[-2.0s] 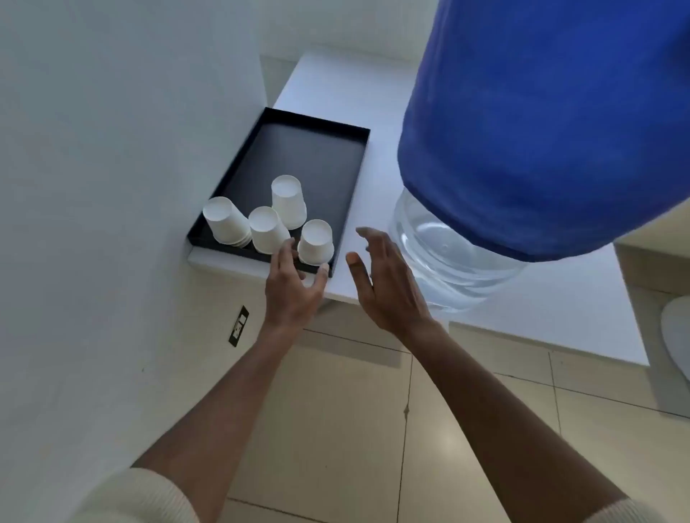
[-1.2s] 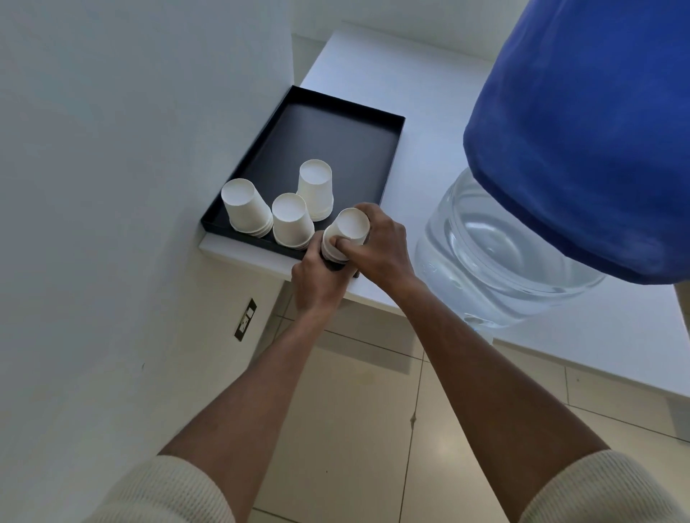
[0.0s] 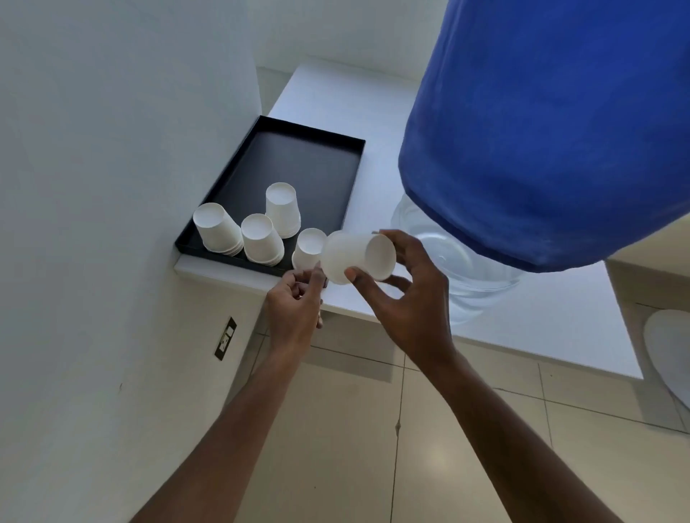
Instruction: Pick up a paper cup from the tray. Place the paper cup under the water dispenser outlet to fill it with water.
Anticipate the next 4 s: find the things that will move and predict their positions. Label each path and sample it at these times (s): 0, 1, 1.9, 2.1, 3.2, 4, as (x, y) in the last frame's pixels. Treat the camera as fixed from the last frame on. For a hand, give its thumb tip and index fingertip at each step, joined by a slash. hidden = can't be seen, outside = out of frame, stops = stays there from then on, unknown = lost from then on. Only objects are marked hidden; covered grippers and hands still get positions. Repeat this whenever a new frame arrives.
white paper cup: (358, 257) (458, 360) (431, 379) (429, 365) (430, 350) (430, 350)
left hand: (320, 266)/(318, 277) (486, 382)/(449, 329) (448, 404)/(412, 351) (442, 381)/(419, 335) (449, 326)/(442, 329) (450, 322)/(443, 324)
right hand: (350, 271)/(381, 234) (435, 387)/(472, 338) (407, 389)/(441, 365) (406, 371)/(437, 352) (406, 350)/(436, 337) (406, 352)/(433, 335)

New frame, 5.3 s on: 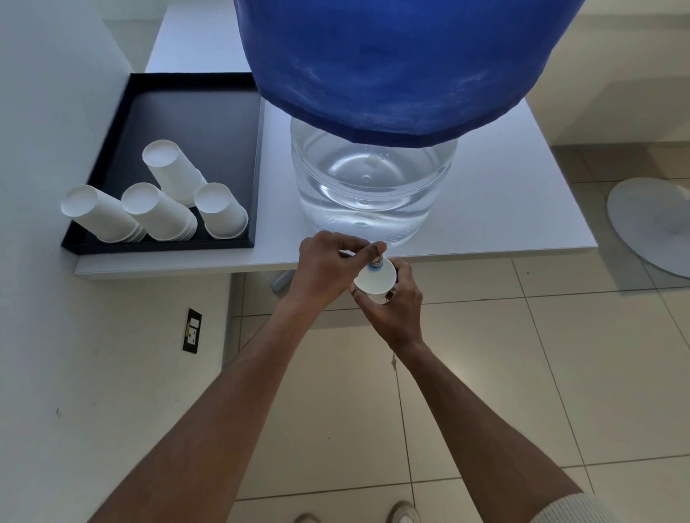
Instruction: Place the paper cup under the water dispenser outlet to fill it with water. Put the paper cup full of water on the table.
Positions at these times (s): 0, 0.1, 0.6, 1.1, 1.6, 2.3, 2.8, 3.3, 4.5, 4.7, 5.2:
white paper cup: (376, 278) (376, 278) (381, 279) (385, 281) (385, 282) (388, 283) (398, 291) (486, 276) (522, 198) (517, 197) (511, 203)
left hand: (383, 242)/(376, 253) (383, 243)/(373, 257) (380, 238)/(373, 263) (383, 252)/(378, 264) (379, 277)/(372, 276) (380, 276)/(373, 276) (347, 253)/(365, 280) (439, 297)/(445, 304) (481, 212)/(507, 211) (481, 214)/(518, 201) (483, 220)/(513, 210)
right hand: (352, 285)/(379, 266) (352, 285)/(379, 266) (354, 287)/(380, 265) (356, 290)/(381, 266) (361, 294)/(382, 271) (364, 293)/(387, 271) (376, 300)/(406, 278) (459, 286)/(497, 259) (498, 208)/(531, 187) (494, 205)/(524, 188) (488, 210)/(518, 196)

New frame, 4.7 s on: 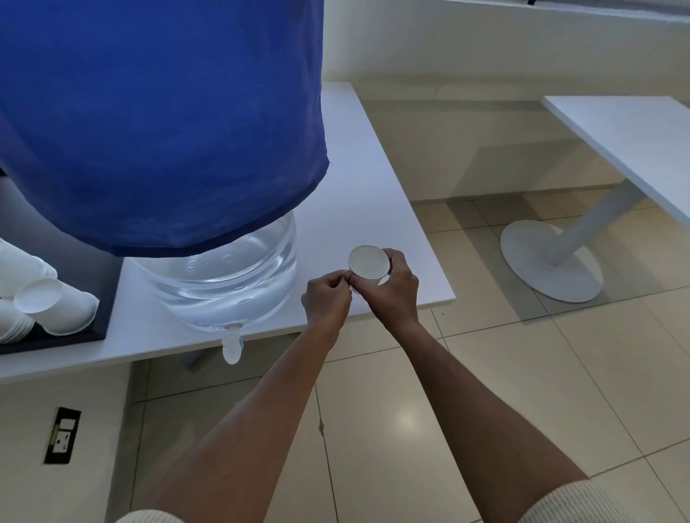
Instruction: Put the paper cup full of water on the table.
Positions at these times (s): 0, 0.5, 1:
left hand: (340, 283)/(361, 272) (344, 288)/(363, 279) (344, 303)/(360, 289)

